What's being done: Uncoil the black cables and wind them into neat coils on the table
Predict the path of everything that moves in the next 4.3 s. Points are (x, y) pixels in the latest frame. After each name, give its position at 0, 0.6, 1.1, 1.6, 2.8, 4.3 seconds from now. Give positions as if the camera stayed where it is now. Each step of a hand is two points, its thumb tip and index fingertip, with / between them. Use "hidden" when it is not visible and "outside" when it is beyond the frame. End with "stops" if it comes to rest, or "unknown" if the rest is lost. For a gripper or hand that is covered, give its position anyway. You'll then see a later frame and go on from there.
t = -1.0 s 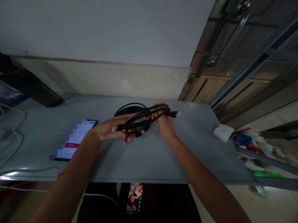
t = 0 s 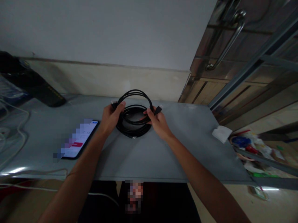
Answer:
black cable: (136, 107) (136, 109) (134, 112) (133, 116) (133, 115) (135, 119)
right hand: (147, 108)/(146, 111) (149, 108)/(147, 110) (143, 115)/(148, 107) (145, 114)/(146, 111) (144, 114)/(147, 111) (127, 139)/(139, 133)

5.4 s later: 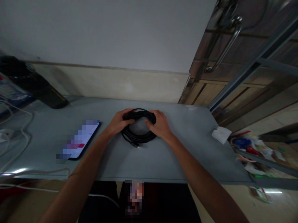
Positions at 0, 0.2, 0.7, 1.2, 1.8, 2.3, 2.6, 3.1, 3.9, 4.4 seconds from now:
black cable: (139, 123) (140, 125) (140, 127) (140, 126) (140, 126) (140, 126) (140, 126) (151, 131) (176, 135) (176, 135)
coiled black cable: (139, 128) (140, 130) (140, 130) (140, 131) (140, 131) (140, 131) (140, 130) (151, 135) (177, 139) (177, 139)
left hand: (137, 121)/(138, 111) (137, 122)/(139, 111) (137, 114)/(138, 112) (106, 99)/(113, 102) (105, 100)/(109, 101) (107, 101)/(110, 102) (108, 100)/(111, 102) (108, 102)/(114, 109) (112, 145)/(116, 153) (114, 145)/(118, 154)
right hand: (146, 120)/(148, 113) (147, 119)/(150, 113) (148, 115)/(147, 115) (175, 104)/(168, 114) (173, 104)/(168, 115) (129, 144)/(141, 135) (125, 156)/(134, 139) (139, 154)/(146, 143) (168, 151)/(173, 147) (168, 151)/(173, 147)

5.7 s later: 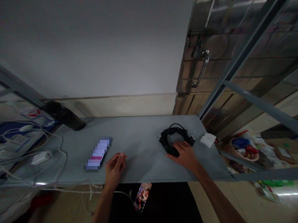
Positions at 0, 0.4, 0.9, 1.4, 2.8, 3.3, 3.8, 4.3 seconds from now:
black cable: (176, 138) (176, 132) (178, 129) hidden (172, 161) (178, 166) (162, 169) (137, 163)
coiled black cable: (176, 141) (176, 135) stops
left hand: (124, 154)/(125, 161) (122, 152)/(122, 160) (121, 154)/(125, 160) (120, 154)/(124, 160) (88, 184)/(98, 174) (78, 178)/(88, 171) (109, 172)/(116, 167) (119, 163)/(126, 161)
right hand: (166, 154)/(173, 148) (169, 145)/(173, 141) (179, 132)/(179, 136) unknown

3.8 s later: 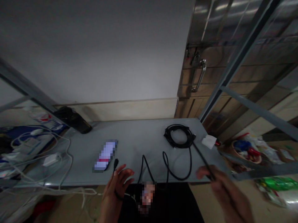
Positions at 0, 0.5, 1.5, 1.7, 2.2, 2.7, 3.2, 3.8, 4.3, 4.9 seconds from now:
black cable: (167, 167) (142, 163) (144, 160) (143, 161) (149, 163) (147, 162) (144, 152) stops
left hand: (118, 171)/(124, 166) (127, 162)/(132, 161) (131, 154)/(132, 153) (131, 156)/(128, 153) (137, 170)/(141, 163) (146, 179)/(143, 174) (142, 165)/(139, 157) (134, 161)/(134, 158) (141, 165)/(138, 160) (141, 165)/(139, 161)
right hand: (199, 185)/(191, 173) (135, 185)/(132, 174) (141, 183)/(141, 174) (143, 179)/(142, 175) (166, 170)/(169, 157) (184, 162)/(188, 153) (184, 161)/(188, 153) (184, 162)/(188, 151) (183, 160)/(187, 148) (180, 149)/(178, 146)

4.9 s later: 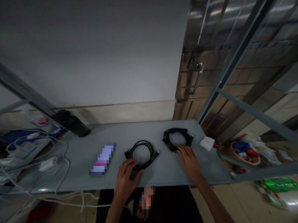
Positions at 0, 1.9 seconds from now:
black cable: (177, 141) (194, 113)
left hand: (139, 169)/(137, 164) (146, 191)/(149, 190)
right hand: (179, 152)/(177, 149) (220, 99)/(215, 103)

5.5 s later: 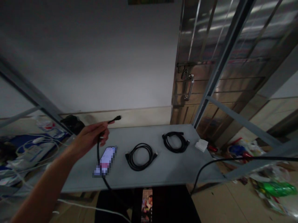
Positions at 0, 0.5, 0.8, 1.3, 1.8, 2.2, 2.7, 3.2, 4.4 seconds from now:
black cable: (195, 186) (186, 157) (165, 138) (154, 141) (151, 163) (156, 166) (154, 164) (166, 148) (163, 165)
left hand: (108, 127)/(111, 128) (161, 172)/(170, 174) (150, 136)/(153, 137) (149, 146)/(150, 148) (147, 152)/(151, 151) (154, 155)/(156, 150) (149, 145)/(152, 144) (150, 136)/(154, 129) (153, 177)/(160, 173)

